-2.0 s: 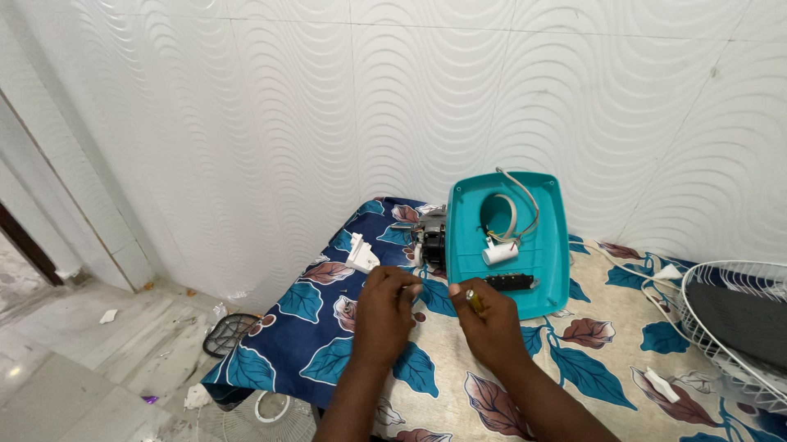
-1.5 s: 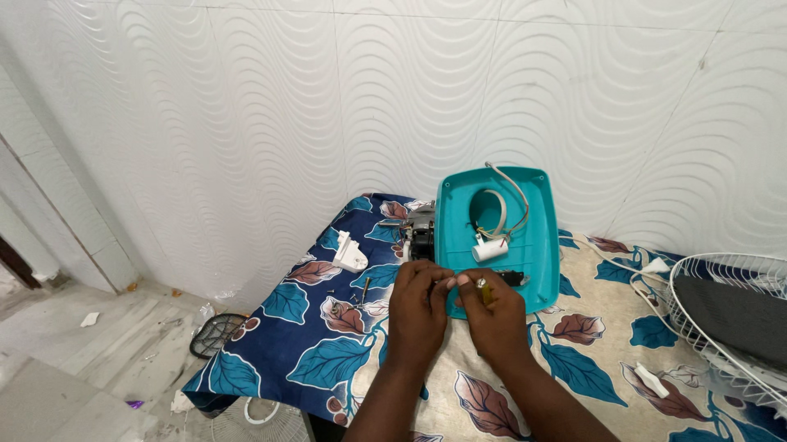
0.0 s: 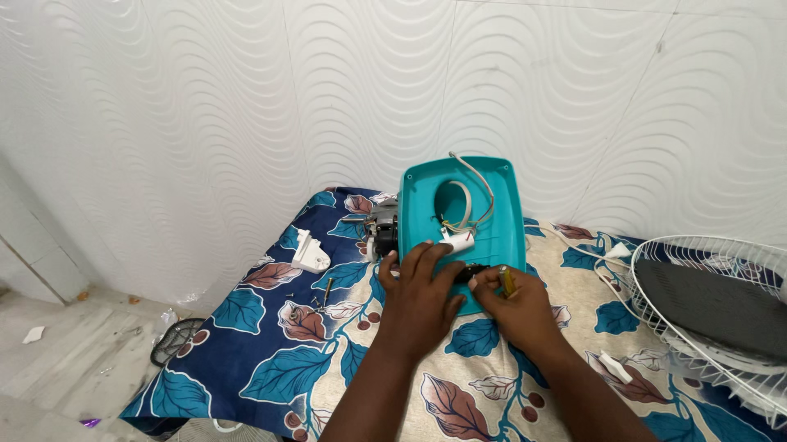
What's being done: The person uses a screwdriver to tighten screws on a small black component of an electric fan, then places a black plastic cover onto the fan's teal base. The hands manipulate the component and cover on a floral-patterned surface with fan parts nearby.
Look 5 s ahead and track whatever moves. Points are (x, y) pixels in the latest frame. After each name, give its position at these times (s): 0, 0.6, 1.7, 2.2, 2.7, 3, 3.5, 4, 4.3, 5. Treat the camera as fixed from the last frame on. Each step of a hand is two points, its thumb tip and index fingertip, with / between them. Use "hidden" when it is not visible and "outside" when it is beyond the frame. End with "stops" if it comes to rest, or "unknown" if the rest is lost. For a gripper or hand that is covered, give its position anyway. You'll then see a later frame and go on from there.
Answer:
yellow-handled screwdriver: (507, 282) (525, 279) (504, 286) (519, 283) (518, 284) (516, 282) (518, 283) (512, 288) (514, 285) (552, 269)
right hand: (474, 287)/(474, 285) (502, 286)/(507, 277) (494, 287)/(504, 279) (496, 282)/(502, 275) (494, 279)/(504, 273) (494, 278)/(506, 273) (496, 280)/(501, 270) (493, 286)/(502, 266) (495, 282)/(505, 275) (547, 252)/(531, 262)

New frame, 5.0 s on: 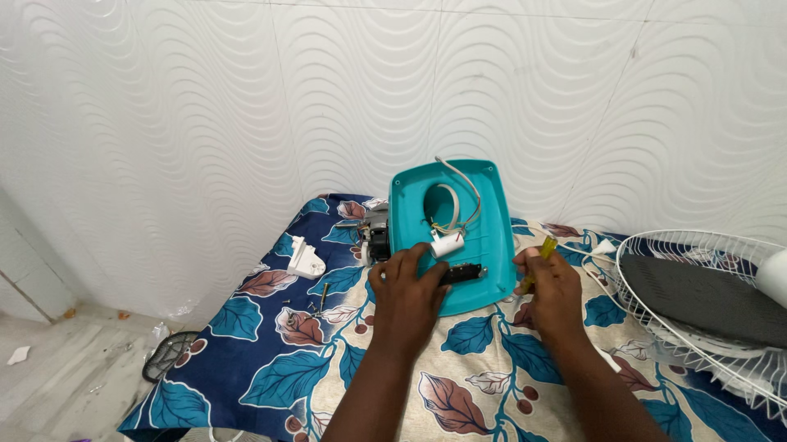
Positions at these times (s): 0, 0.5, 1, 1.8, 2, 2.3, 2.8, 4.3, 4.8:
yellow-handled screwdriver: (537, 264) (532, 284) (525, 287) (524, 286) (522, 285) (526, 295) (524, 287) stops
right hand: (532, 248)/(518, 258) (518, 286)/(523, 274) (510, 287)/(519, 277) (499, 283)/(509, 272) (507, 289)/(511, 275) (503, 282)/(519, 297) (506, 285)/(514, 282) (507, 285)/(513, 278) (505, 281)/(521, 266)

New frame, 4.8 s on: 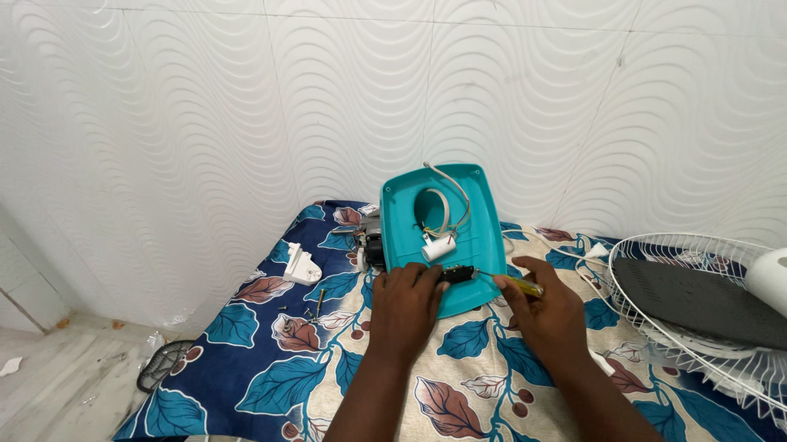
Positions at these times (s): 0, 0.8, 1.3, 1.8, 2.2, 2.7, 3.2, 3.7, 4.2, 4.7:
left hand: (445, 287)/(438, 267) (406, 279)/(411, 255) stops
right hand: (499, 284)/(515, 268) (501, 286)/(508, 278) (497, 282)/(514, 271) (504, 284)/(514, 303) (497, 283)/(508, 277) (507, 284)/(518, 295) (497, 290)/(510, 284) (493, 287)/(500, 275) (498, 287)/(509, 289) (495, 289)/(501, 279)

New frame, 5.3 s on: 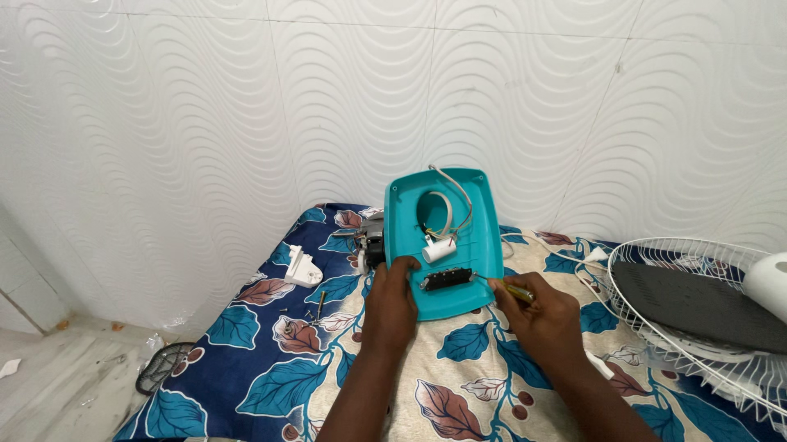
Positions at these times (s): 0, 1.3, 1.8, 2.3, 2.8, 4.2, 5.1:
teal plastic fan base: (443, 244) (441, 245) (443, 244) (445, 246) (457, 250) stops
yellow-handled screwdriver: (510, 289) (508, 291) (507, 287) (513, 287) (513, 287) (531, 286) (509, 303)
left hand: (406, 283)/(416, 264) (406, 283)/(414, 263) (404, 281)/(415, 264) (406, 281)/(417, 260) (415, 280)/(425, 256) (423, 279)/(407, 262) (417, 270)/(405, 259)
right hand: (494, 289)/(505, 282) (495, 293)/(498, 281) (493, 290)/(498, 278) (497, 285)/(503, 277) (498, 286)/(504, 274) (513, 279)/(515, 278) (489, 295)/(496, 283)

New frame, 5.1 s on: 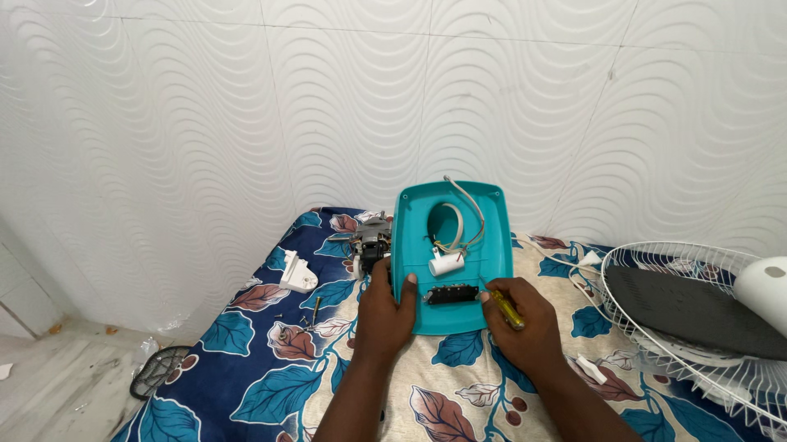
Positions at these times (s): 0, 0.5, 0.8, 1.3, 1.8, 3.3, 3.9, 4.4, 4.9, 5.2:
left hand: (413, 274)/(401, 263) (411, 274)/(400, 263) (411, 275)/(401, 264) (412, 276)/(402, 264) (426, 282)/(405, 263) (426, 286)/(402, 264) (425, 286)/(403, 265) (415, 277)/(400, 266) (359, 280)/(348, 256) (365, 286)/(355, 261)

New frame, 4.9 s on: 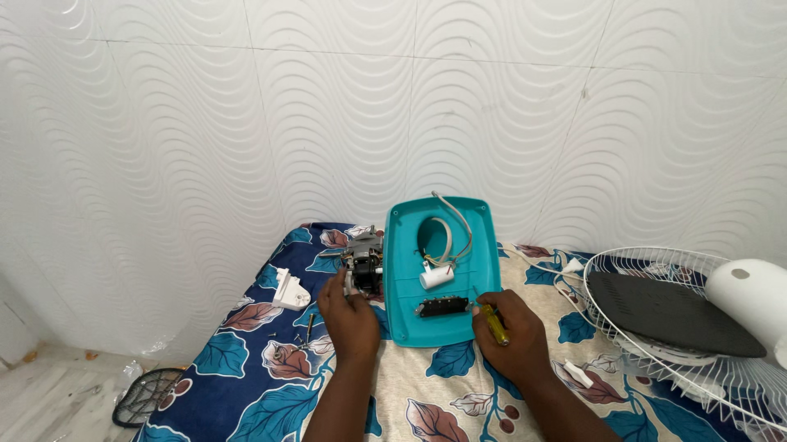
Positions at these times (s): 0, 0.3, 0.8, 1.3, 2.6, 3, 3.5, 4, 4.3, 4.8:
teal plastic fan base: (441, 271) (443, 272) (442, 272) (441, 272) (448, 271) (446, 272) (461, 268) (450, 272) stops
yellow-handled screwdriver: (492, 322) (493, 322) (493, 322) (491, 322) (516, 365) (510, 365) (503, 359) hidden hidden hidden
left hand: (351, 291)/(340, 268) (357, 297)/(347, 272) (354, 299)/(350, 295) (353, 300)/(342, 293) (418, 302)/(406, 272) (414, 302)/(407, 273) (466, 310)/(471, 281) (540, 338)/(546, 318) (533, 338)/(542, 315) (531, 341)/(540, 320)
right hand: (476, 313)/(481, 300) (477, 314)/(481, 301) (475, 314)/(480, 302) (477, 316)/(481, 302) (516, 353)/(500, 339) (515, 354)/(505, 340) (521, 342)/(519, 319) (531, 331)/(534, 318) (538, 330)/(540, 315) (547, 321)/(550, 311)

